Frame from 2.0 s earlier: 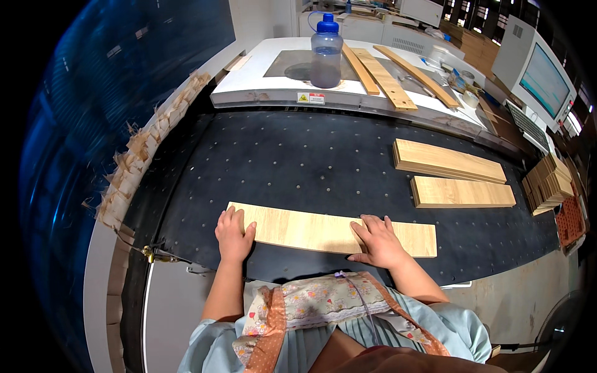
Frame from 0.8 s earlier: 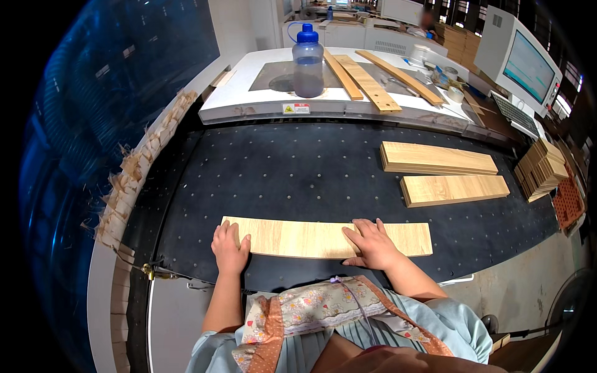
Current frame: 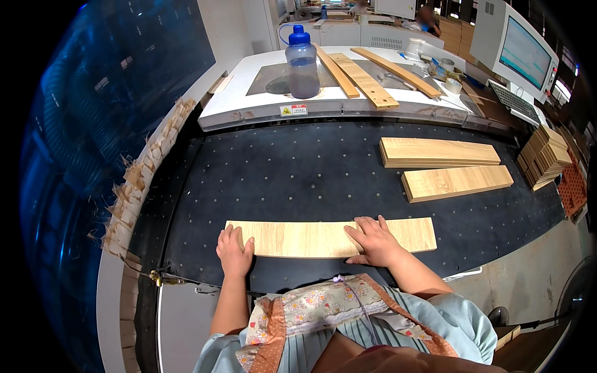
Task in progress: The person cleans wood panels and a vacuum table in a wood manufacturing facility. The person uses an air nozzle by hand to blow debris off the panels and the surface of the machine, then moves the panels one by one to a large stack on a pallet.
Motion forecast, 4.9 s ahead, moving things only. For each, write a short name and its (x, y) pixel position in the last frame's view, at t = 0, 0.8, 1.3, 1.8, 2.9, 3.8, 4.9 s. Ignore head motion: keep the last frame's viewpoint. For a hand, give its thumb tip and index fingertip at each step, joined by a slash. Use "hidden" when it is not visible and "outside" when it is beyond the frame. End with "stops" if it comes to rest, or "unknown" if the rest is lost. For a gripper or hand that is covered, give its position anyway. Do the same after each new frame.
plain light wood panel: (330, 239) (330, 239) (329, 239) (328, 239) (322, 238) (326, 238) (324, 216)

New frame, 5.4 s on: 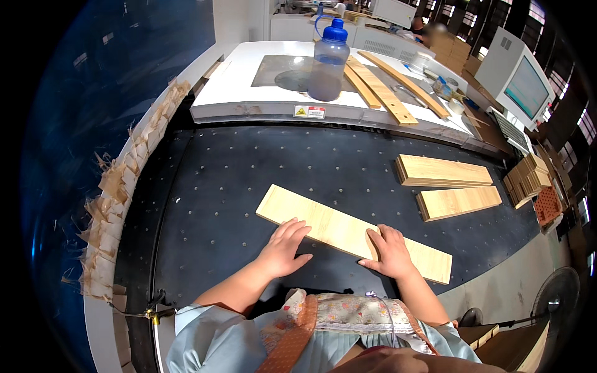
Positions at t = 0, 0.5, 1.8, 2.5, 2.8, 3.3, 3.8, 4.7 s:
plain light wood panel: (352, 234) (353, 236) (377, 237) (289, 179) (287, 160) (294, 158) (294, 157) (255, 132)
light wood panel with drilled holes: hidden (237, 130) (300, 147) (285, 248) (287, 247) (300, 242) (306, 239) (294, 237)
left hand: (308, 256)/(308, 228) (306, 258)/(308, 230) (236, 159)/(230, 151) (232, 285)/(212, 265) (235, 258)/(218, 226) (293, 176)/(284, 154) (289, 174)/(283, 153) (250, 136)/(244, 134)

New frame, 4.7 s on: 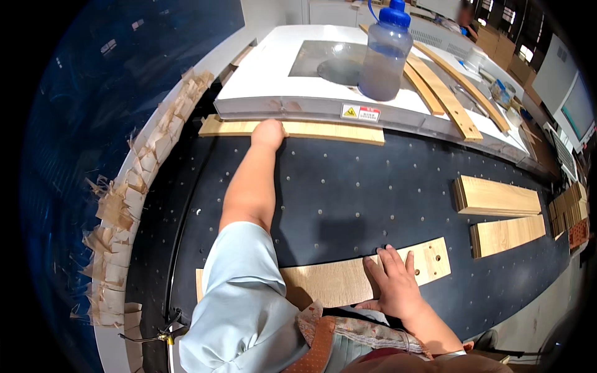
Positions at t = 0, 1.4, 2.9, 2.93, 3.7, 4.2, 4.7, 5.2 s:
air nozzle with yellow body: (167, 337) (167, 337) (167, 337) (167, 337) (165, 311) (297, 352) (308, 361) (229, 343)
plain light wood panel: (291, 130) (286, 127) (232, 178) stops
light wood panel with drilled holes: (331, 283) (356, 270) (309, 178) (308, 177) (334, 168) (329, 186) (312, 204) (299, 213)
left hand: (286, 133)/(278, 130) (288, 139)/(281, 131) (268, 309)/(246, 291) (267, 309)/(247, 291) (181, 311)/(167, 308) (290, 348)/(279, 337) (293, 359)/(281, 353) (230, 344)/(216, 341)
right hand: (359, 307)/(368, 259) (347, 299)/(357, 251) (337, 182)/(331, 179) (337, 182)/(331, 179) (357, 170)/(353, 167) (347, 186)/(347, 179) (335, 201)/(329, 196) (322, 207)/(316, 200)

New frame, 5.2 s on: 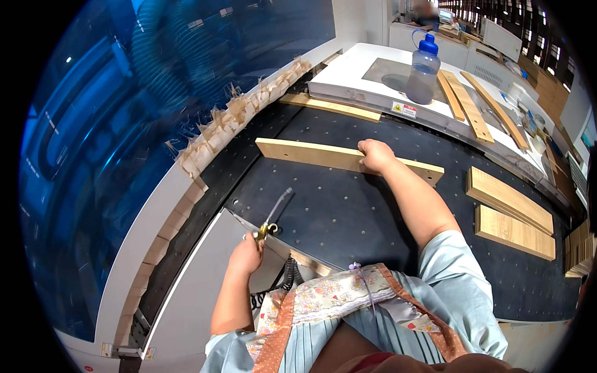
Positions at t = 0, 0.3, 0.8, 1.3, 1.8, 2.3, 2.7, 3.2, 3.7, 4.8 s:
air nozzle with yellow body: (264, 230) (278, 208) (282, 182) (274, 170) (261, 172) (260, 172) (259, 160) (259, 162) (249, 208) (295, 191)
light wood panel with drilled holes: (350, 159) (356, 150) (348, 152) (344, 149) (344, 150) (345, 149) (345, 150) (343, 151) (362, 153) (395, 135)
left hand: (260, 242)/(250, 239) (274, 220)/(264, 216) (280, 192)/(272, 192) (268, 179)/(264, 179) (263, 180)/(254, 182) (260, 179)/(252, 183) (259, 166)/(250, 170) (261, 169)/(255, 174) (251, 215)/(247, 212) (294, 201)/(284, 200)
right hand: (366, 159)/(363, 153) (357, 143)/(356, 139) (352, 154)/(355, 143) (351, 157)/(356, 142) (351, 156)/(357, 142) (351, 156)/(357, 142) (352, 156)/(358, 143) (353, 157)/(358, 144) (368, 156)/(372, 145) (376, 144)/(380, 136)

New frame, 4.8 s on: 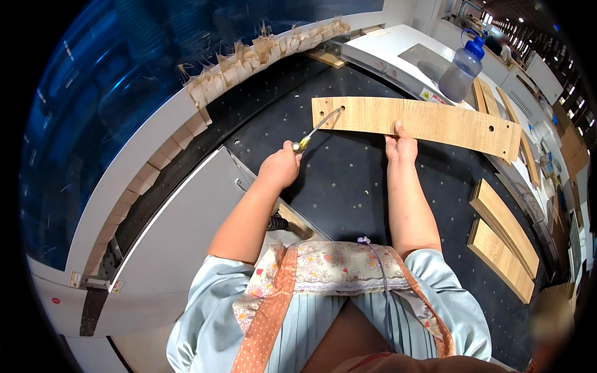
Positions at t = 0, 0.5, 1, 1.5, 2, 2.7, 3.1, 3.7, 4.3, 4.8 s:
air nozzle with yellow body: (301, 145) (297, 143) (293, 143) (287, 138) (295, 135) (292, 134) (289, 133) (288, 135) (291, 152) (293, 154)
light wood panel with drilled holes: (417, 119) (421, 119) (422, 116) (424, 116) (428, 118) (429, 116) (429, 116) (428, 117) (427, 115) (429, 110)
left hand: (297, 155)/(287, 152) (293, 153)/(282, 151) (288, 152)/(278, 149) (284, 147)/(273, 143) (290, 145)/(278, 143) (289, 143)/(278, 141) (287, 142)/(276, 139) (286, 143)/(274, 139) (287, 160)/(277, 157) (290, 164)/(280, 158)

